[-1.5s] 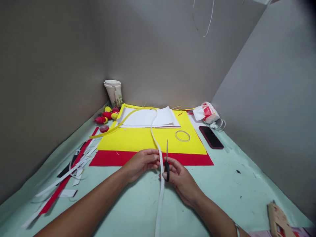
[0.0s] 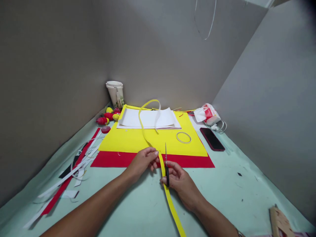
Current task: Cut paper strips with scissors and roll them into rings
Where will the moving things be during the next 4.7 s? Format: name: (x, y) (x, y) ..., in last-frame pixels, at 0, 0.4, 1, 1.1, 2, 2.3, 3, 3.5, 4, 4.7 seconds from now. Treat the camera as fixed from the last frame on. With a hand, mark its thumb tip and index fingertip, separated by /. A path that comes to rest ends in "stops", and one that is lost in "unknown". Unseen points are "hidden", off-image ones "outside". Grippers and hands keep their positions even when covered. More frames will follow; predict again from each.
black-handled scissors: (166, 167) (161, 173) (167, 167) (166, 168) (170, 165) (165, 169) stops
left hand: (161, 152)/(159, 155) (154, 147)/(154, 151) (155, 150)/(155, 153) (155, 149)/(155, 152) (155, 149)/(154, 153) (155, 150)/(155, 152) (157, 151)/(157, 153) stops
right hand: (162, 179)/(164, 163) (159, 191)/(159, 171) (164, 171)/(164, 165) (164, 172)/(164, 166) (168, 172)/(166, 163) (167, 178)/(163, 167) stops

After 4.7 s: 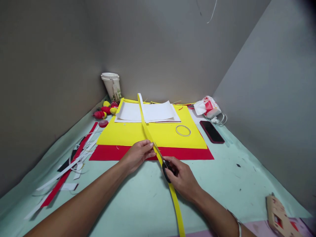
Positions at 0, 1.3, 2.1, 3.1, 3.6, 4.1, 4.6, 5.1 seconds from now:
left hand: (156, 145)/(156, 146) (155, 144)/(155, 146) (155, 144)/(154, 146) (153, 139)/(151, 143) (157, 144)/(153, 149) (152, 139)/(149, 143) (161, 151)/(158, 152) (157, 145)/(155, 145)

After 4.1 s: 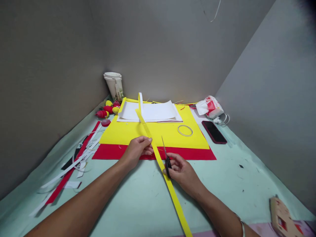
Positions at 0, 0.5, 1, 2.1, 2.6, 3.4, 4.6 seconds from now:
black-handled scissors: (166, 159) (168, 157) (165, 160) (168, 160) (175, 153) (166, 164) (169, 155)
left hand: (154, 139)/(151, 143) (163, 151)/(160, 151) (160, 145)/(157, 145) (157, 145)/(156, 145) (158, 145)/(155, 145) (158, 145)/(158, 147) (155, 141)/(152, 144)
right hand: (165, 172)/(165, 156) (166, 170)/(167, 155) (165, 173)/(164, 156) (168, 164)/(164, 159) (173, 158)/(170, 152) (168, 171)/(163, 160) (164, 174)/(168, 150)

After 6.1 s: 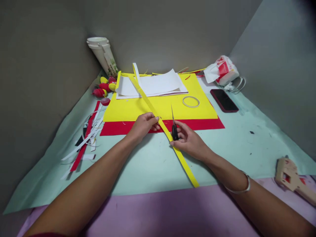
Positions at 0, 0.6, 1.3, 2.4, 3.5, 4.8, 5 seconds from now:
black-handled scissors: (174, 125) (173, 125) (173, 125) (172, 130) (169, 135) stops
right hand: (171, 144)/(172, 122) (170, 143)/(172, 122) (170, 143)/(172, 122) (173, 136)/(169, 129) (173, 142)/(167, 132) stops

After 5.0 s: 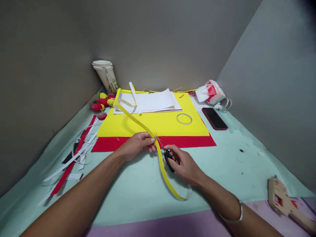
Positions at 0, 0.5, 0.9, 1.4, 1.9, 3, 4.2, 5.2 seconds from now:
black-handled scissors: (165, 152) (165, 153) (165, 153) (164, 152) (166, 150) (167, 145) (163, 148) (162, 148)
long yellow and white paper strip: (144, 127) (144, 127) (144, 127) (143, 128) (143, 126) (138, 122) (136, 118) (134, 117)
left hand: (158, 140)/(157, 144) (159, 141)/(158, 144) (159, 141)/(158, 144) (158, 141)/(158, 144) (158, 142)/(157, 145) (145, 126)/(141, 131) (142, 124)/(141, 130) (140, 124)/(140, 129)
right hand: (168, 160)/(163, 151) (167, 163)/(163, 151) (167, 162)/(162, 151) (167, 162)/(162, 152) (168, 157)/(164, 148) (163, 166)/(165, 141) (160, 171)/(161, 144) (161, 174)/(160, 146)

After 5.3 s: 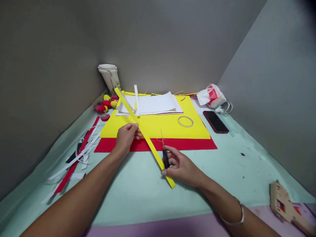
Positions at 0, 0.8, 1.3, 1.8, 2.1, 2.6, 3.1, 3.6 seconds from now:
black-handled scissors: (164, 151) (167, 150) (204, 127) (200, 131) stops
long yellow and white paper strip: (135, 119) (133, 119) (130, 116) (130, 116) (132, 120) (150, 119) (145, 117) (146, 107)
left hand: (139, 125)/(139, 129) (142, 125)/(140, 130) (144, 128)/(141, 133) (145, 129)/(143, 133) (144, 126)/(142, 132) (156, 133)/(153, 139) (159, 138)/(158, 141) (163, 137)/(164, 145)
right hand: (163, 175)/(162, 148) (164, 165)/(164, 145) (202, 132)/(207, 126) (200, 134)/(201, 132) (169, 156)/(166, 151) (170, 151)/(167, 148) (166, 155)/(164, 148) (174, 148)/(170, 146)

